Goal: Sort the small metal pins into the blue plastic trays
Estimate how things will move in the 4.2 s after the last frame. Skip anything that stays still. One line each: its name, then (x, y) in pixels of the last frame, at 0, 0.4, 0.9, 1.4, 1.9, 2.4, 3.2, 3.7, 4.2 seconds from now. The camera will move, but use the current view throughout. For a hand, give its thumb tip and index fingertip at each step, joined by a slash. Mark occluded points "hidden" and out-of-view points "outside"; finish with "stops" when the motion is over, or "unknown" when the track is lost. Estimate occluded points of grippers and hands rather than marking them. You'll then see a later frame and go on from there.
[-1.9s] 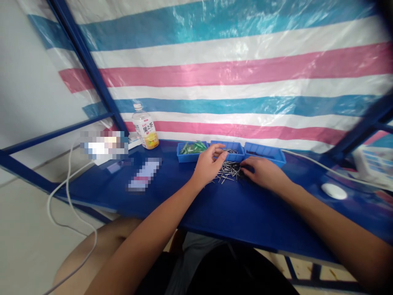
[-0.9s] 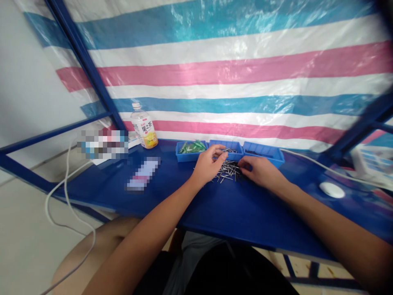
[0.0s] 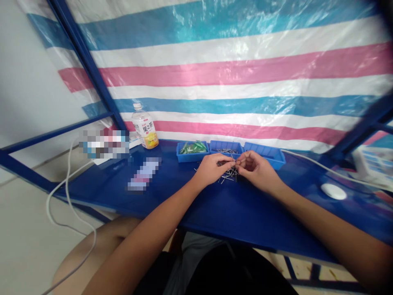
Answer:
left hand: (234, 164)/(236, 162) (233, 161)/(231, 160) (235, 165)/(233, 156) (233, 164)/(236, 160) (231, 166)/(223, 160) (234, 163)/(225, 158) (235, 181)/(238, 173) (230, 175)/(234, 174) (230, 175)/(233, 173)
right hand: (234, 166)/(239, 162) (240, 158)/(241, 154) (238, 169)/(234, 157) (235, 167)/(236, 165) (235, 165)/(234, 158) (233, 169)/(232, 171) (246, 149)/(245, 161) (242, 169)/(238, 168) (244, 170)/(243, 170)

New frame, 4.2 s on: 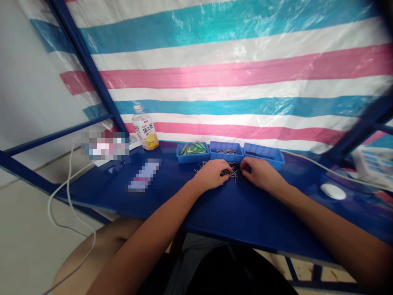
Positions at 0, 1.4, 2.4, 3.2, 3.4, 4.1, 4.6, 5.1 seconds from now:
left hand: (230, 176)/(233, 174) (234, 165)/(235, 170) (232, 165)/(235, 158) (230, 161)/(231, 155) (230, 162)/(232, 156) (231, 167)/(233, 157) (233, 166)/(236, 163) (232, 167)/(224, 158)
right hand: (244, 170)/(242, 170) (236, 166)/(236, 164) (234, 169)/(234, 170) (237, 172)/(231, 168) (239, 171)/(233, 170) (241, 166)/(237, 164) (238, 166)/(233, 164) (236, 165)/(235, 162)

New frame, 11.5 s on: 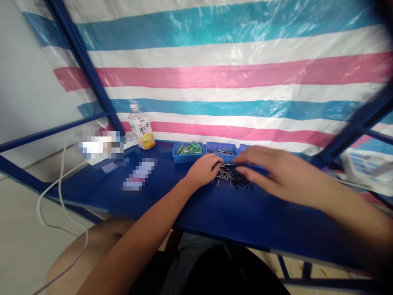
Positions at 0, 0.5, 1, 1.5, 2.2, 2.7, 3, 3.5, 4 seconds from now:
pile of small silver and black metal pins: (230, 175) (218, 172) (220, 171) (225, 174) stops
left hand: (220, 164)/(224, 164) (216, 162)/(223, 161) (218, 163)/(223, 162) (223, 163)/(229, 160) (224, 165)/(220, 158) (225, 166)/(225, 159) (223, 163)/(225, 153) (225, 169)/(229, 156) (227, 167)/(232, 163)

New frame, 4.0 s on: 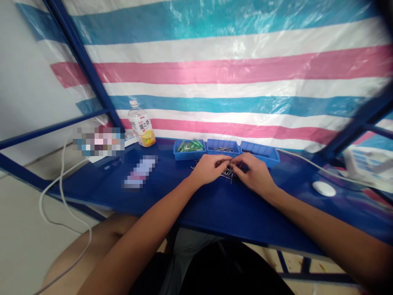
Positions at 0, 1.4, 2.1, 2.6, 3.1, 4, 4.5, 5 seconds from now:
left hand: (228, 164)/(233, 160) (225, 156)/(224, 148) (224, 157)/(224, 150) (226, 161)/(229, 154) (227, 165)/(232, 160) (226, 163)/(227, 158) (228, 165)/(230, 160) (226, 164)/(234, 159)
right hand: (233, 166)/(233, 165) (238, 155)/(239, 160) (237, 168)/(234, 166) (235, 162)/(235, 160) (233, 164)/(232, 162) (232, 165)/(231, 164) (232, 166)/(232, 165) (235, 162)/(236, 161)

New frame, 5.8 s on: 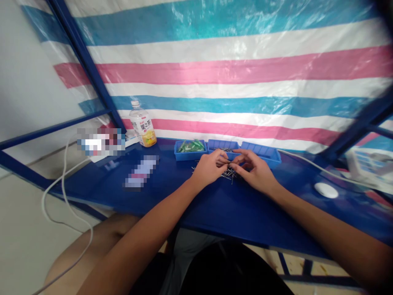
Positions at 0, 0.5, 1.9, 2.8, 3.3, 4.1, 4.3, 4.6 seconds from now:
left hand: (228, 167)/(228, 160) (228, 165)/(228, 156) (226, 163)/(229, 157) (228, 164)/(230, 162) (233, 167)/(236, 167) (232, 164)/(234, 160) (229, 164)/(233, 159) (223, 161)/(229, 157)
right hand: (233, 166)/(232, 154) (233, 166)/(232, 165) (242, 168)/(237, 168) (240, 163)/(235, 159) (236, 163)/(235, 155) (234, 165)/(233, 163) (234, 166)/(231, 163) (234, 167)/(226, 165)

